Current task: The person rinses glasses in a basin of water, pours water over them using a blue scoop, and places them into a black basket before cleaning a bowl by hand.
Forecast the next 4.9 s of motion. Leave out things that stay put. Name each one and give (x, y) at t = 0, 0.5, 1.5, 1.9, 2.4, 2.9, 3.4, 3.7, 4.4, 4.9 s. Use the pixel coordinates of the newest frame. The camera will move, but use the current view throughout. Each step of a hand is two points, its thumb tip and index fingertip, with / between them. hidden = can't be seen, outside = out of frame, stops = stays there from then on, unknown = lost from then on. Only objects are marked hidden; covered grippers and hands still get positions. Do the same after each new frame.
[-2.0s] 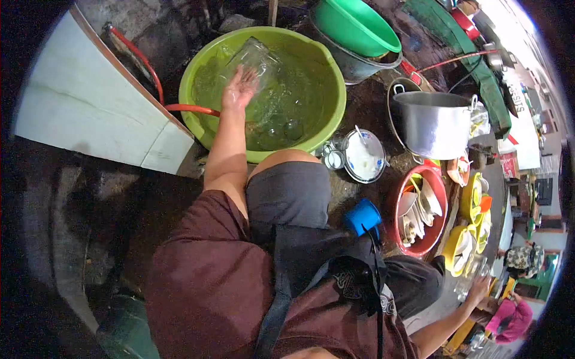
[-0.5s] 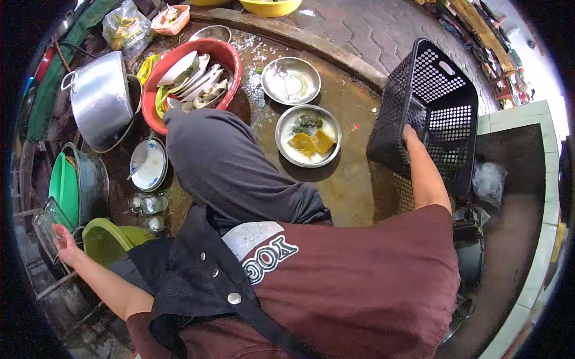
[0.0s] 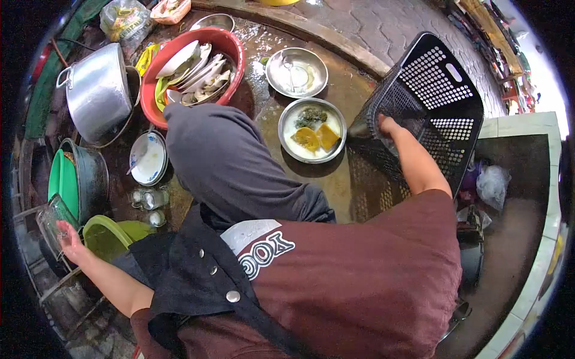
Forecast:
clear glass mug: (57, 226) (57, 232) (62, 201) (85, 105) (230, 30) (207, 44) (214, 41) (219, 42) (237, 43) (254, 55)
clear glass mug: hidden hidden hidden hidden (182, 1) (80, 62) hidden hidden (435, 95) (379, 130)
clear glass mug: hidden hidden hidden hidden hidden hidden (187, 11) outside (200, 21) (242, 16)
bunch of clear glass mugs: (382, 126) (374, 134) (385, 152) hidden hidden hidden hidden hidden hidden hidden
left hand: (62, 235)/(60, 224) (61, 241)/(59, 230) (66, 213)/(65, 201) (78, 123)/(81, 113) (199, 26)/(213, 14) (167, 38)/(186, 24) (144, 39)/(178, 33) (132, 44)/(186, 33) (159, 37)/(187, 37) (193, 28)/(219, 37)
right hand: (377, 126)/(376, 124) (374, 135)/(369, 128) (390, 144)/(390, 147) (399, 127)/(403, 124) (257, 58)/(233, 28) (219, 43)/(198, 28) (141, 7)/(125, 5) unknown

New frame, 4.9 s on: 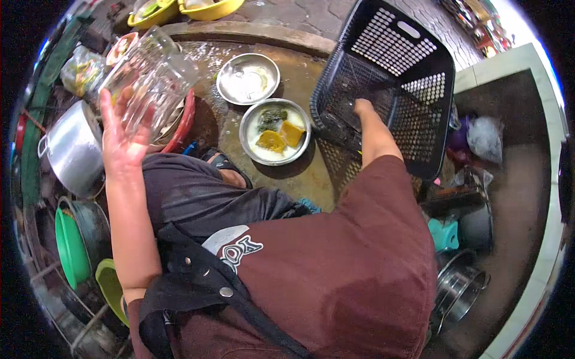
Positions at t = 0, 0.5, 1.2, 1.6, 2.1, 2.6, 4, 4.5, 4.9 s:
clear glass mug: (162, 92) (177, 92) (199, 115) (211, 129) (192, 96) (201, 94) (353, 77) hidden hidden
clear glass mug: (139, 65) (160, 63) (189, 63) (221, 63) (390, 74) (371, 124) hidden hidden hidden
left hand: (105, 94)/(129, 90) (122, 84)/(149, 85) (138, 81)/(173, 88) (165, 87)/(187, 84) (156, 90)/(163, 76) (162, 87)/(171, 75) (78, 110)/(97, 88) (53, 283)/(53, 274) (115, 316)/(116, 313)
right hand: (356, 109)/(357, 107) (345, 74)/(348, 74) (219, 18)/(202, 52) (220, 57)/(209, 54) (397, 65)/(402, 58) (378, 117)/(378, 114) (359, 59)/(366, 59) (347, 93)/(350, 90) (359, 78)/(363, 75)

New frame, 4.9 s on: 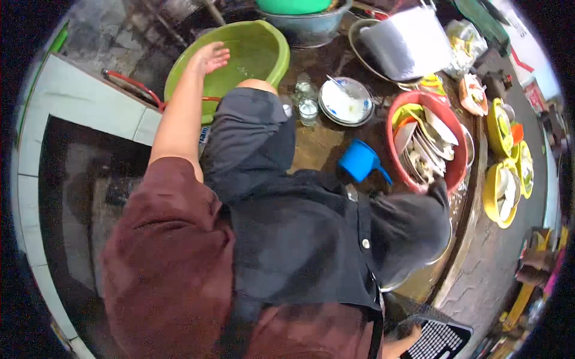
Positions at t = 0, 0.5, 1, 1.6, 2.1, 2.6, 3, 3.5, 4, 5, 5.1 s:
bunch of clear glass mugs: hidden (257, 89) (249, 97) (243, 111) (241, 101) (239, 76) (230, 61) (249, 69) (232, 50) (531, 81) (555, 178)
left hand: (221, 43)/(223, 44) (231, 90)/(228, 92) (233, 99)/(231, 102) (226, 101)/(225, 107) (223, 103)/(223, 108) (223, 84)/(226, 87) (234, 90)/(233, 92) (234, 88)/(233, 89) (243, 95)/(242, 96) (240, 54)/(250, 51) (239, 42)/(248, 40)
right hand: (417, 330)/(418, 332) (430, 95)/(429, 82) (248, 101)/(251, 95) (240, 115)/(242, 107) (237, 99)/(240, 99) (238, 74)/(240, 71) (233, 60)/(236, 59) (249, 71)/(251, 71) (233, 50)/(233, 49) (537, 113)/(537, 106) (551, 198)/(553, 191)

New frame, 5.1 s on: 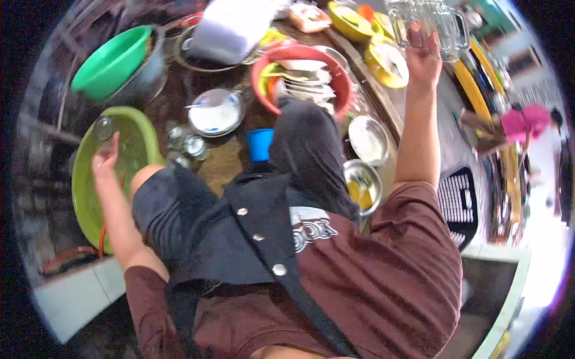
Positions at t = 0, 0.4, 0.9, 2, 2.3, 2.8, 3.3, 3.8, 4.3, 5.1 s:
bunch of clear glass mugs: (427, 27) (478, 177) (433, 215) (420, 202) stops
clear glass mug: (104, 128) (129, 75) (197, 49) (225, 62) (220, 68) (222, 66) (326, 58) (435, 174) (444, 226) hidden
left hand: (104, 146)/(109, 138) (111, 75)/(113, 79) (180, 42)/(179, 44) (212, 56)/(212, 59) (206, 63)/(206, 67) (208, 61)/(209, 65) (326, 38)/(320, 37) (445, 164)/(456, 153) (424, 113)/(424, 107) (75, 151)/(74, 150)
right hand: (434, 39)/(431, 34) (475, 185)/(476, 185) (430, 217)/(429, 214) (413, 202)/(412, 200) (413, 207)/(411, 205) (416, 210)/(413, 208) (455, 188)/(454, 188) (444, 176)/(450, 173) (451, 219)/(455, 222) (413, 213)/(418, 214)

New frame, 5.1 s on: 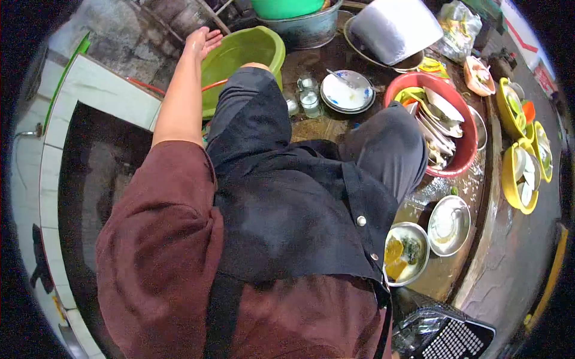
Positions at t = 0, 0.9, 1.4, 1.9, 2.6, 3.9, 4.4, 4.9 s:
left hand: (208, 27)/(210, 28) (193, 76)/(194, 75) (193, 72)/(194, 73) (228, 71)/(227, 70) (258, 77)/(252, 75) (256, 72)/(253, 68) (235, 68)/(237, 69) (228, 78)/(225, 78)
right hand: (416, 326)/(418, 332) (425, 315)/(429, 319) (450, 315)/(455, 320) (440, 67)/(447, 50) (252, 70)/(249, 66) (261, 66)/(252, 58) (261, 73)/(260, 72) (258, 80)/(258, 79)

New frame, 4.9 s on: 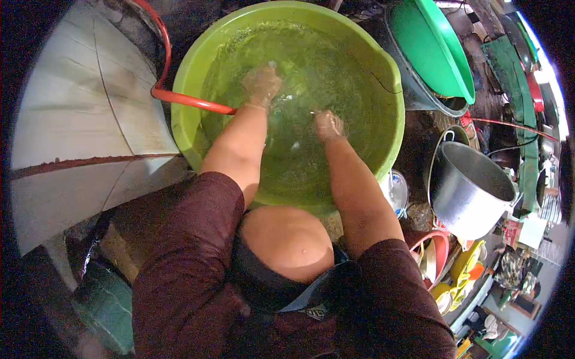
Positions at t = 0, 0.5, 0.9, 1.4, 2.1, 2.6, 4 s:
bunch of clear glass mugs: (323, 112) (323, 116) (338, 99) (391, 70) (480, 356) outside outside
left hand: (278, 80)/(273, 72) (283, 99)/(277, 97) (291, 95)/(291, 99) (321, 109)/(319, 116) (331, 131)/(330, 125) (336, 118)/(333, 120) (430, 165)/(427, 175)
right hand: (317, 120)/(316, 113) (323, 125)/(326, 118) (353, 112)/(357, 105) (410, 101)/(401, 84) outside outside outside

